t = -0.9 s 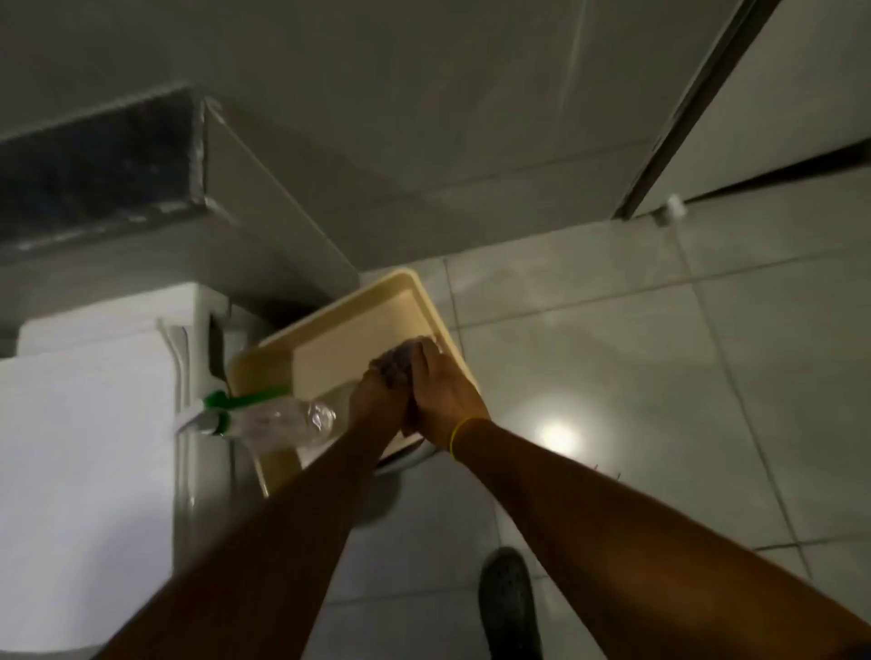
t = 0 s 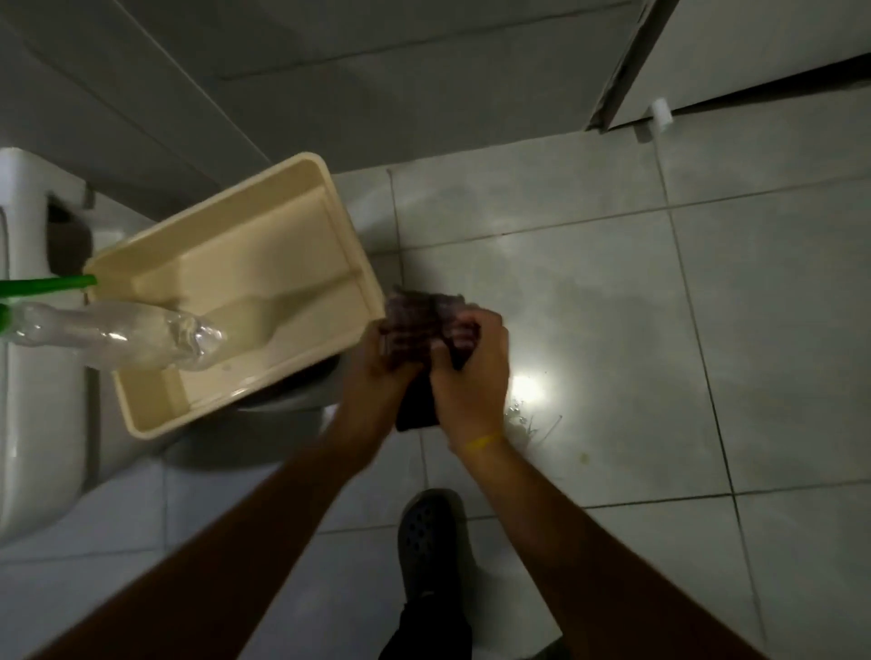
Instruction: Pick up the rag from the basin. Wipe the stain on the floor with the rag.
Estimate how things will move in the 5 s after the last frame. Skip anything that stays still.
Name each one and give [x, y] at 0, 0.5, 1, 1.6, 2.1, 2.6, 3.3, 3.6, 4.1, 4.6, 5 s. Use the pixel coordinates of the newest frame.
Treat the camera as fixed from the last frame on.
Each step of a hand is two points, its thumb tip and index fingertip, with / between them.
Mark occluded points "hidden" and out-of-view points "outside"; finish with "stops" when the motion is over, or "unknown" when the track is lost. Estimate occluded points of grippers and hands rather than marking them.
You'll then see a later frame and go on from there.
red checkered rag: [427, 343] [552, 474] [575, 415] [549, 424] [510, 467] [532, 472] [504, 467] [572, 467] [493, 471] [558, 416] [536, 497]
left hand: [433, 376]/[426, 343] [502, 473]/[498, 451] [475, 451]/[447, 414] [474, 451]/[446, 414] [466, 447]/[442, 413] [466, 449]/[441, 411] [459, 438]/[437, 406] [455, 435]/[436, 404] [447, 427]/[434, 400] [449, 438]/[442, 411] [449, 438]/[441, 411]
right hand: [456, 366]/[465, 337] [549, 493]/[575, 469] [541, 416]/[568, 389] [514, 425]/[541, 399] [471, 487]/[484, 449] [506, 495]/[515, 456] [472, 491]/[480, 452] [537, 466]/[563, 434] [467, 500]/[466, 461] [513, 415]/[544, 388] [513, 510]/[522, 471]

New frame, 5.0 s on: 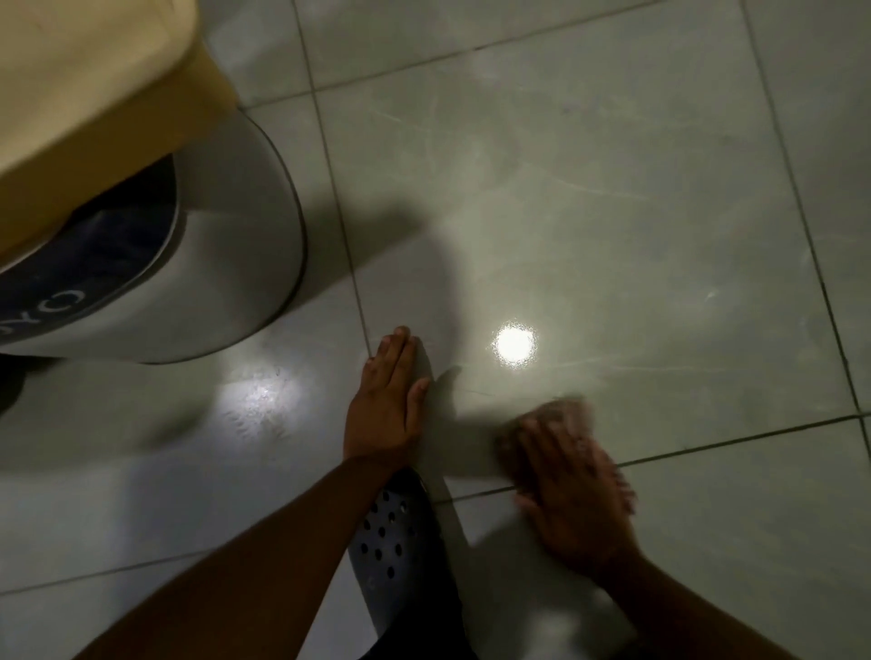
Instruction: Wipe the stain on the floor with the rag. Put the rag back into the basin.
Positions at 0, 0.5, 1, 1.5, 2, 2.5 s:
red checkered rag: [563, 453] [516, 389] [571, 394] [664, 110] outside outside
left hand: [419, 376]/[405, 338] [476, 374]/[446, 362] [566, 400]/[549, 412] [687, 36]/[668, 9] outside [21, 102]/[41, 77]
right hand: [529, 477]/[539, 416] [469, 436]/[481, 372] [574, 408]/[583, 408] [687, 149]/[671, 59] outside [36, 13]/outside

